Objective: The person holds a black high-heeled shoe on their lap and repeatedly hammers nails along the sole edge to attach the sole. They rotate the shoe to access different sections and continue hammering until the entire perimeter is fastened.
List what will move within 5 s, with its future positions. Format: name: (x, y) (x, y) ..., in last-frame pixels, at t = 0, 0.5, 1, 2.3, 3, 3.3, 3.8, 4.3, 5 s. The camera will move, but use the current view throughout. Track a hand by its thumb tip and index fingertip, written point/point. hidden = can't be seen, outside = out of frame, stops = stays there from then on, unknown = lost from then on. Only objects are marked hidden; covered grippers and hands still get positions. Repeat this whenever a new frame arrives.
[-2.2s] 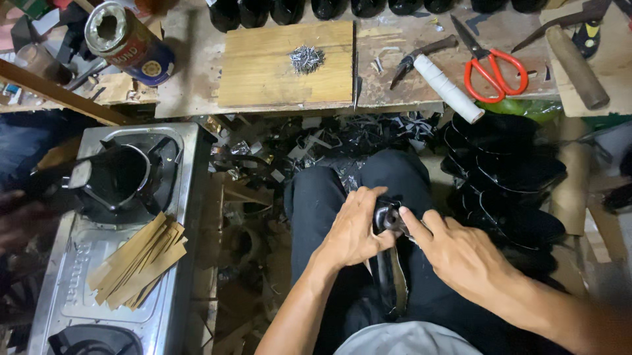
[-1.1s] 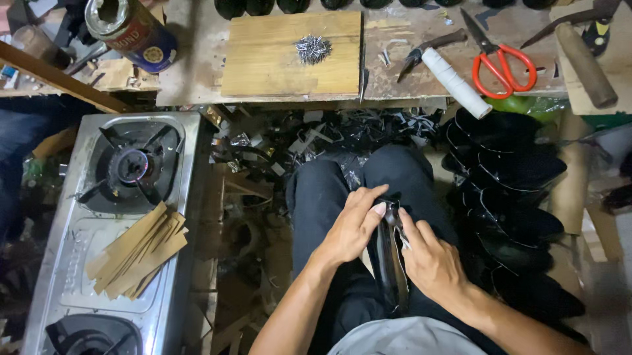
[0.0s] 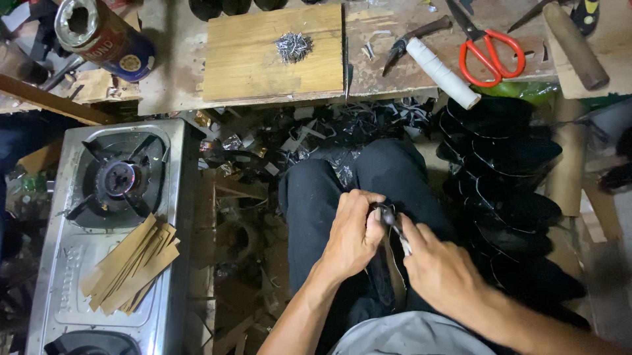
black high-heeled shoe on a last: (384, 258) (384, 260) (379, 256) (340, 230) (339, 222) (340, 220) (340, 218) (342, 219) (350, 196)
lasting pliers with white handles: (403, 240) (410, 240) (397, 229) (372, 222) (350, 239) (350, 245) (352, 255) (355, 260) (414, 286)
left hand: (376, 216)/(379, 199) (367, 214)/(375, 202) (347, 194)/(366, 199) (337, 218)/(329, 193) (324, 220)/(318, 198) (327, 222)/(326, 200) (327, 228)/(326, 206) (329, 234)/(329, 212) (303, 209)/(311, 193)
right hand: (408, 253)/(403, 216) (406, 250)/(406, 240) (402, 243)/(404, 236) (384, 234)/(369, 216) (359, 249)/(348, 214) (360, 248)/(348, 213) (356, 259)/(349, 231) (358, 267)/(350, 233) (416, 297)/(410, 277)

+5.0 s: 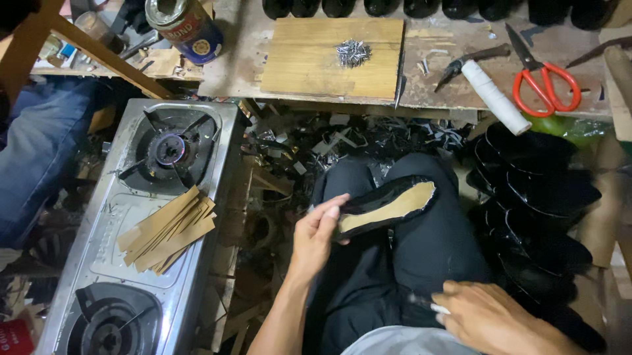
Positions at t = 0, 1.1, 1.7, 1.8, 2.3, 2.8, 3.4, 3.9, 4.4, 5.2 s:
black high-heeled shoe on a last: (385, 208) (390, 195) stops
lasting pliers with white handles: (436, 308) (449, 313) stops
hammer with white-wrapped handle: (488, 89) (480, 84) (388, 225) (392, 223) (413, 242) (404, 244) (386, 224) (390, 227) (406, 245) (387, 222)
left hand: (337, 212)/(346, 199) (362, 226)/(358, 200) (363, 226)/(345, 189) (364, 225)/(346, 189) (362, 226)/(345, 191) (360, 223)/(345, 190) (355, 217)/(348, 186) (364, 215)/(346, 181) (362, 214)/(348, 184) (368, 220)/(347, 188)
right hand: (434, 320)/(429, 299) (471, 90)/(484, 66) (386, 239)/(385, 210) (392, 248)/(391, 221) (382, 245)/(382, 225) (381, 245)/(381, 224) (376, 239)/(379, 229) (381, 242)/(380, 225) (377, 238)/(381, 214) (388, 242)/(389, 219)

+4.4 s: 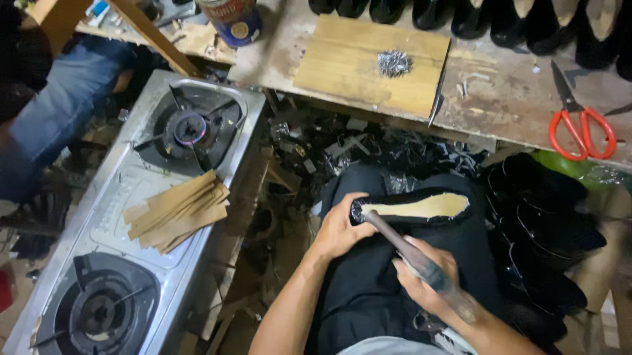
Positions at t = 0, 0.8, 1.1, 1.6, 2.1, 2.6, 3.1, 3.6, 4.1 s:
black high-heeled shoe on a last: (411, 208) (410, 213) (411, 217) (411, 218) (414, 217) (419, 223) (419, 225) (433, 280) (431, 278)
hammer with white-wrapped handle: (425, 272) (407, 245) (410, 244) (443, 264) (628, 328) (534, 267) (489, 249) (542, 272) (517, 132)
left hand: (375, 229)/(365, 196) (380, 236)/(364, 200) (382, 241)/(363, 205) (384, 244)/(363, 204) (392, 240)/(397, 195) (390, 228)/(399, 196) (391, 235)/(401, 198) (410, 303)/(406, 251) (411, 307)/(407, 258)
right hand: (390, 257)/(397, 234) (400, 264)/(405, 240) (408, 260)/(410, 235) (416, 260)/(421, 229) (534, 289)/(514, 281) (480, 268)/(490, 249) (474, 255)/(490, 254) (517, 278)/(530, 256) (505, 147)/(515, 106)

